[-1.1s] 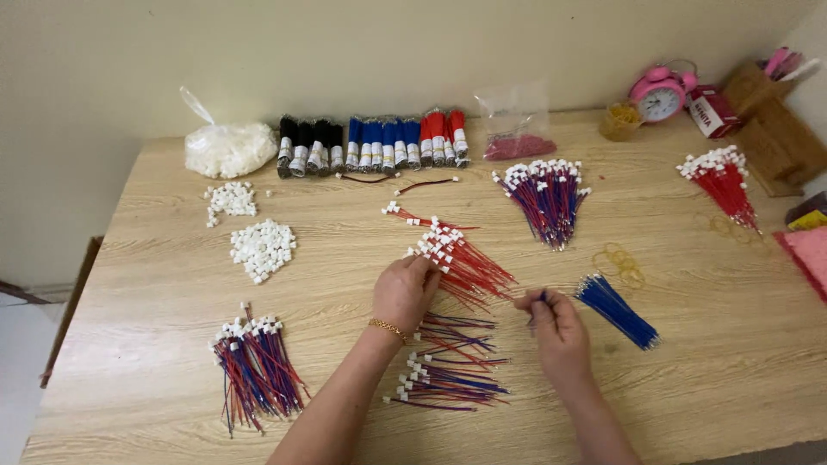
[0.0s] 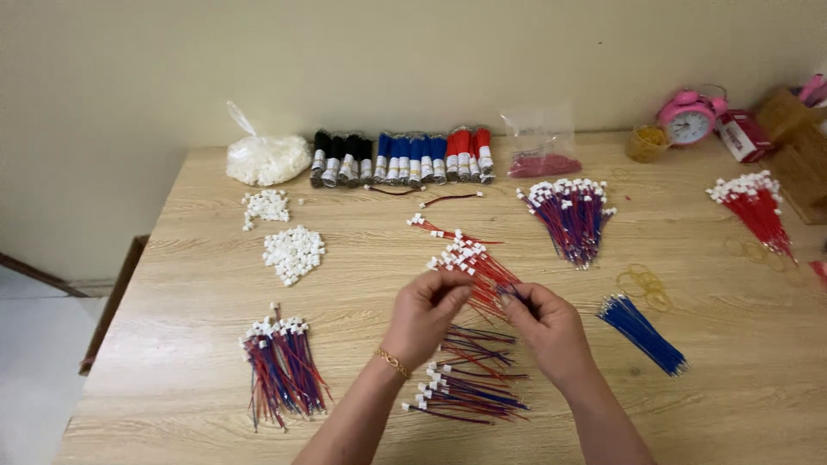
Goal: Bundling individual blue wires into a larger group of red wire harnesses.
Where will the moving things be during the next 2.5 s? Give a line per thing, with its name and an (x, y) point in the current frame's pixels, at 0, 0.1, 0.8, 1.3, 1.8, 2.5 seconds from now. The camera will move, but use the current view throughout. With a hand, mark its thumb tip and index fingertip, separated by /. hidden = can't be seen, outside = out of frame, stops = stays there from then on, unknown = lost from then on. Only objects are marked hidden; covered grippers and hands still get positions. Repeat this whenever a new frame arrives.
small bunch of blue wires: (519, 298) (514, 304) (511, 304) (497, 307) (494, 312) (534, 289)
red wire with white connector: (470, 283) (470, 291) (469, 297) (464, 305) (467, 309) (454, 324)
left hand: (470, 291)/(474, 281) (476, 297)/(479, 287) (467, 303)/(474, 299) (459, 306)/(467, 295) (463, 308)/(470, 301) (440, 309)/(439, 302)
right hand: (504, 301)/(500, 297) (498, 304)/(491, 300) (493, 306)/(489, 300) (483, 310)/(483, 307) (480, 313)/(482, 309) (525, 292)/(519, 290)

